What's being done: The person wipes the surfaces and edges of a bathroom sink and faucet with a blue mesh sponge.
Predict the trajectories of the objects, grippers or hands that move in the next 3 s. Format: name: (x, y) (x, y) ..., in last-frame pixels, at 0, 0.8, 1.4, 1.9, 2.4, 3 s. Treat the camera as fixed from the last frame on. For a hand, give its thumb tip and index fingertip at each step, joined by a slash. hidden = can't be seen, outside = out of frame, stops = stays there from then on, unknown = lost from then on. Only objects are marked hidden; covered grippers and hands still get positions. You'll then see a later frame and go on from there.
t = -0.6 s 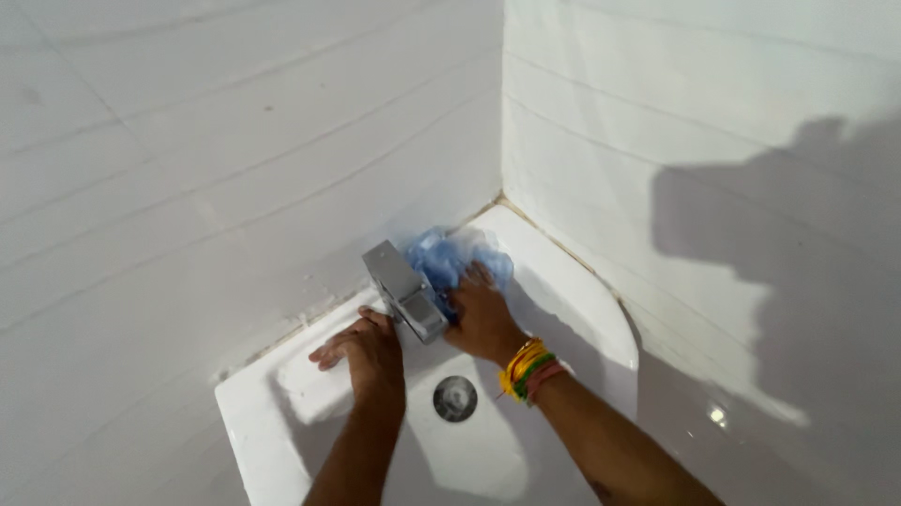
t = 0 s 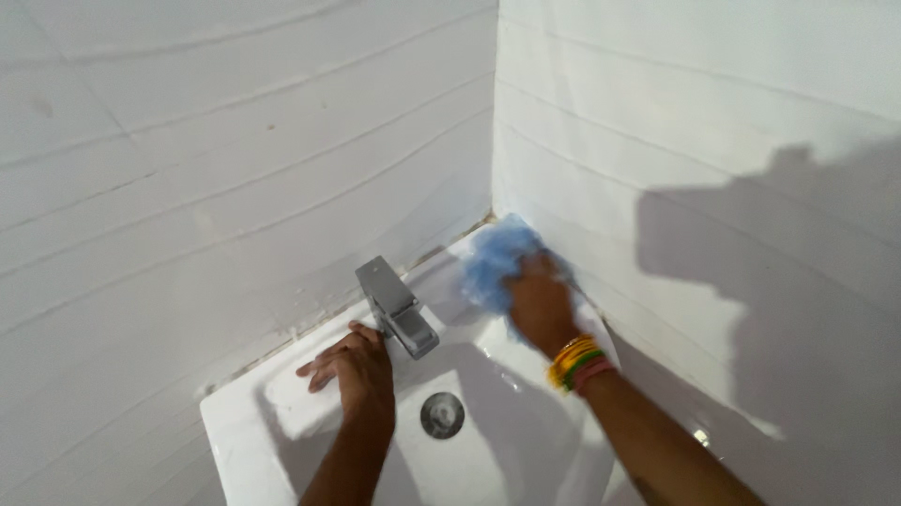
blue mesh sponge: (501, 263) (479, 236) (512, 269) (446, 268) (460, 272) (419, 259)
left hand: (360, 386)/(349, 321) (358, 381)/(354, 314) (361, 374)/(358, 313) (377, 363)/(375, 303) (370, 372)/(373, 305) (369, 369)/(369, 307)
right hand: (507, 302)/(503, 279) (470, 280)/(473, 244) (518, 313)/(510, 280) (468, 314)/(458, 276) (489, 307)/(477, 267) (461, 269)/(456, 235)

